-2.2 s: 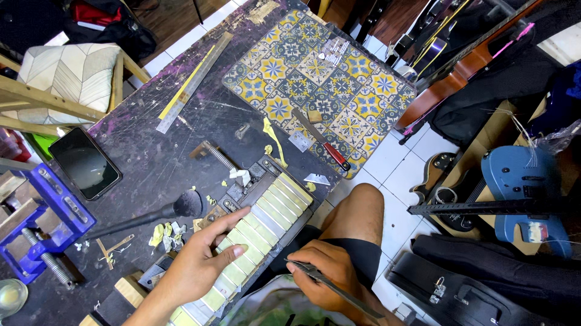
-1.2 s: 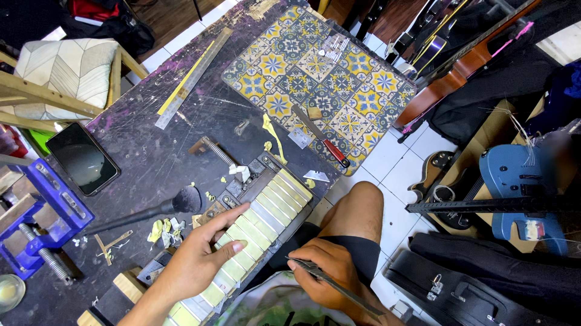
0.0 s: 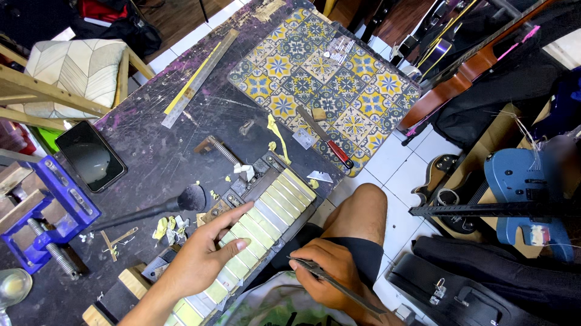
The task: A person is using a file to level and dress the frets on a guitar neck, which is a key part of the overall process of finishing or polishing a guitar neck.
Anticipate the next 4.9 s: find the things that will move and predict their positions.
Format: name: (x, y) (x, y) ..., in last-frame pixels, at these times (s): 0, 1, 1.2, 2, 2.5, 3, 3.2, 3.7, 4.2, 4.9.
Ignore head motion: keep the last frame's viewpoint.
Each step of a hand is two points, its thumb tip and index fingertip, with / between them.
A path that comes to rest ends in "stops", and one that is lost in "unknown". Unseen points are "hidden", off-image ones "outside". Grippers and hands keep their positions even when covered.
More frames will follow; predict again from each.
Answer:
long dark metal file: (336, 285) (335, 287) (370, 278) (346, 275) (357, 294) (340, 289) (340, 291) (329, 253) (308, 258) (311, 274)
right hand: (292, 260)/(292, 257) (290, 263)/(291, 259) (313, 239)/(315, 230) (297, 247)/(297, 243) (315, 258)/(320, 249) (295, 258)/(294, 254) (294, 263)/(294, 257) (296, 236)/(294, 234) (272, 242)/(271, 235) (275, 248)/(274, 244)

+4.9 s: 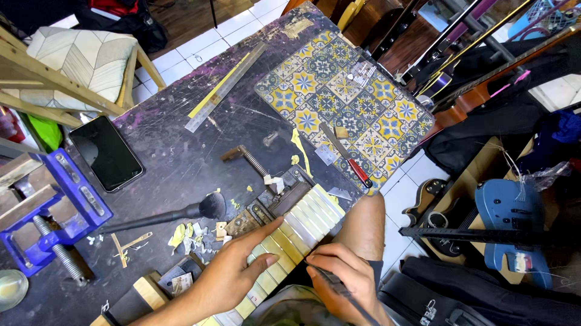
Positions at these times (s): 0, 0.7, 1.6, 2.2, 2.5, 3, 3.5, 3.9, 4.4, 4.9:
long dark metal file: (347, 295) (352, 292) (370, 284) (353, 291) (313, 312) (267, 283) (288, 295) (259, 269) (286, 257) (392, 269)
left hand: (275, 255)/(283, 218) (276, 255)/(283, 219) (291, 284)/(278, 216) (288, 285)/(279, 217) (290, 283)/(278, 217) (289, 286)/(268, 214) (282, 291)/(271, 218) (285, 281)/(275, 218) (292, 281)/(278, 216) (297, 278)/(277, 216)
right hand: (309, 266)/(308, 262) (312, 264)/(310, 257) (320, 245)/(320, 244) (312, 249)/(317, 245) (306, 253)/(313, 250) (297, 231)/(294, 231) (310, 245)/(304, 237) (299, 224)/(296, 232) (301, 235)/(298, 230) (324, 251)/(326, 248)

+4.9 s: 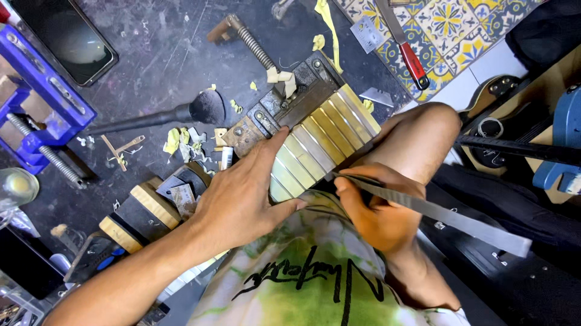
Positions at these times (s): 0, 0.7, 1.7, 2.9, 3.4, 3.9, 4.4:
long dark metal file: (431, 211) (352, 194) (290, 121) (354, 214) (318, 181) (293, 157) (292, 144)
left hand: (305, 203)/(284, 127) (299, 203)/(283, 128) (299, 206)/(279, 146) (301, 203)/(283, 129) stops
right hand: (342, 177)/(345, 173) (314, 150)/(321, 158) (297, 128)/(299, 126) (323, 162)/(327, 165) (309, 146)/(313, 146) (318, 148)/(305, 134) (297, 152)/(309, 139)

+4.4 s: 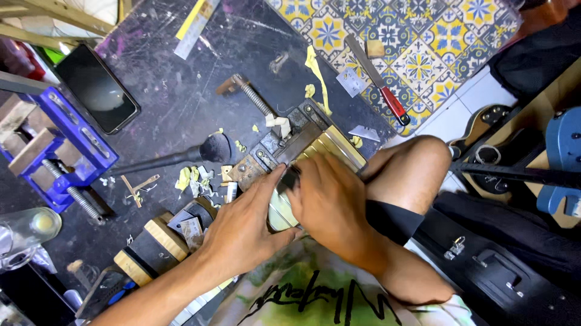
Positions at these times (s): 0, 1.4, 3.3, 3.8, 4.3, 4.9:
long dark metal file: (288, 179) (301, 186) (341, 189) (346, 186) (357, 209) (364, 230)
left hand: (296, 234)/(280, 164) (297, 233)/(284, 163) (106, 112)/(76, 72) unknown
right hand: (292, 187)/(302, 175) (290, 174)/(299, 173) (306, 179)/(318, 194) (306, 182)/(322, 188) (312, 192)/(320, 205) (310, 194)/(314, 195)

